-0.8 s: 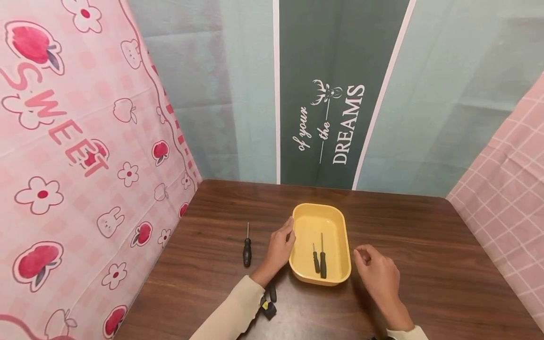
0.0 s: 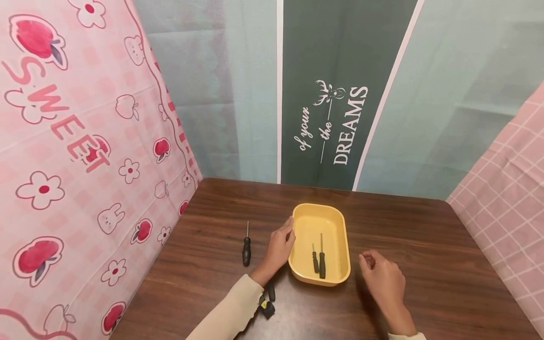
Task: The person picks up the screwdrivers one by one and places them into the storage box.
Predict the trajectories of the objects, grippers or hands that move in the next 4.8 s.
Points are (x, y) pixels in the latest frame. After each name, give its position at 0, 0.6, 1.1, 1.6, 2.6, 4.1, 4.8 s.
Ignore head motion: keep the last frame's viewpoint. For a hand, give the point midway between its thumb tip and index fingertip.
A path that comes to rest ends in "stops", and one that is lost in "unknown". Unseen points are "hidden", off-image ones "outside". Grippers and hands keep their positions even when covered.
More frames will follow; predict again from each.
right hand: (371, 260) (375, 265) (378, 266) (380, 270) (380, 277) (388, 285) (393, 288)

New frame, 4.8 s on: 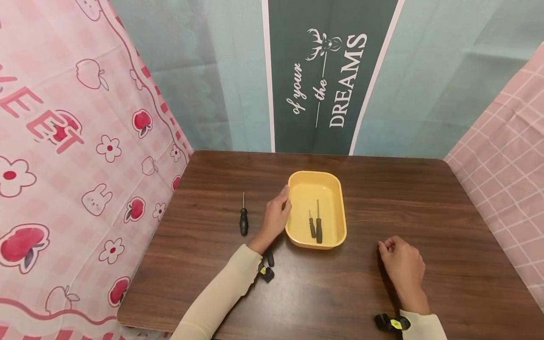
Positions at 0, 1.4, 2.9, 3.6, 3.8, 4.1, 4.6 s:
short black-handled screwdriver: hidden hidden (380, 259) (375, 247) (373, 245) (370, 240) (366, 233)
right hand: (392, 250) (400, 253) (394, 242) (389, 228) (387, 226) (383, 221) (377, 215)

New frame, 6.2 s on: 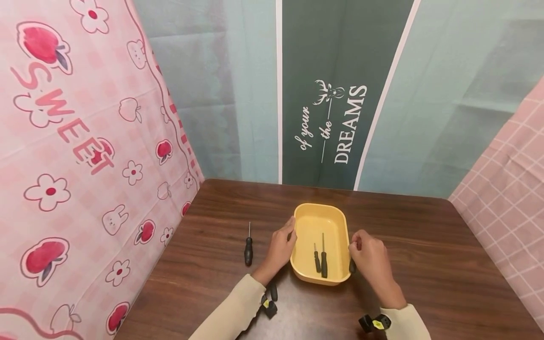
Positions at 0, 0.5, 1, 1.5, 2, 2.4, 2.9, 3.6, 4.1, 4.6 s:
short black-handled screwdriver: (353, 263) (347, 262) (344, 262) (339, 259) (337, 260) (337, 261) (335, 263) (335, 266) stops
right hand: (363, 246) (357, 244) (354, 243) (348, 241) (345, 241) (345, 243) (341, 243) (341, 247) stops

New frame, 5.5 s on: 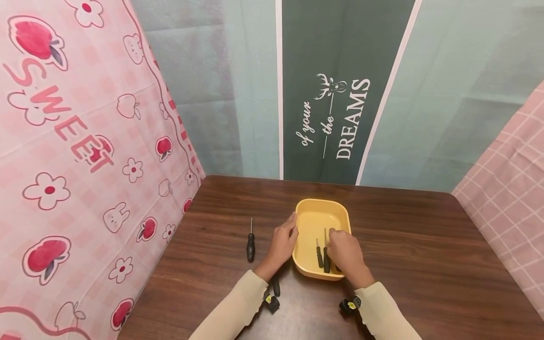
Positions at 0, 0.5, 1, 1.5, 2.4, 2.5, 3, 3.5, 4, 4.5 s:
short black-handled screwdriver: (333, 267) (333, 267) (333, 268) hidden hidden hidden hidden (333, 262) (334, 256) (334, 256)
right hand: (340, 245) (339, 244) (339, 247) (340, 247) (339, 245) (339, 245) (337, 242) (335, 241) (338, 234) (343, 232)

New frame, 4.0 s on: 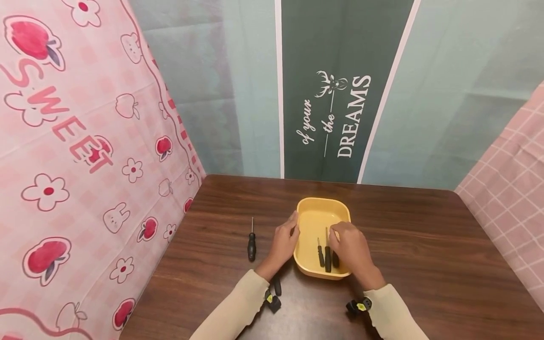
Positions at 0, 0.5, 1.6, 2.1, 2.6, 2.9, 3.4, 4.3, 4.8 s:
right hand: (339, 233) (344, 231) (357, 226) stops

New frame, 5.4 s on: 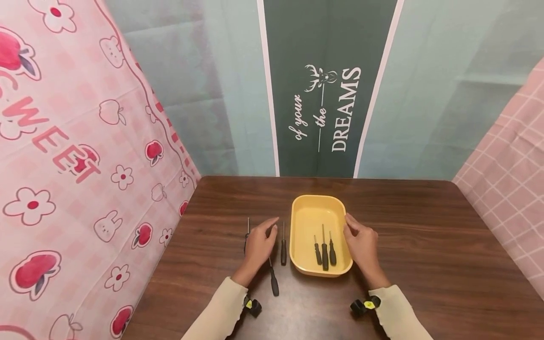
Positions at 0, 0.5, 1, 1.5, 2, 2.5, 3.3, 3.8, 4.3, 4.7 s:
left hand: (282, 223) (273, 225) (263, 226) (259, 226) (254, 230) (251, 232) (252, 245) stops

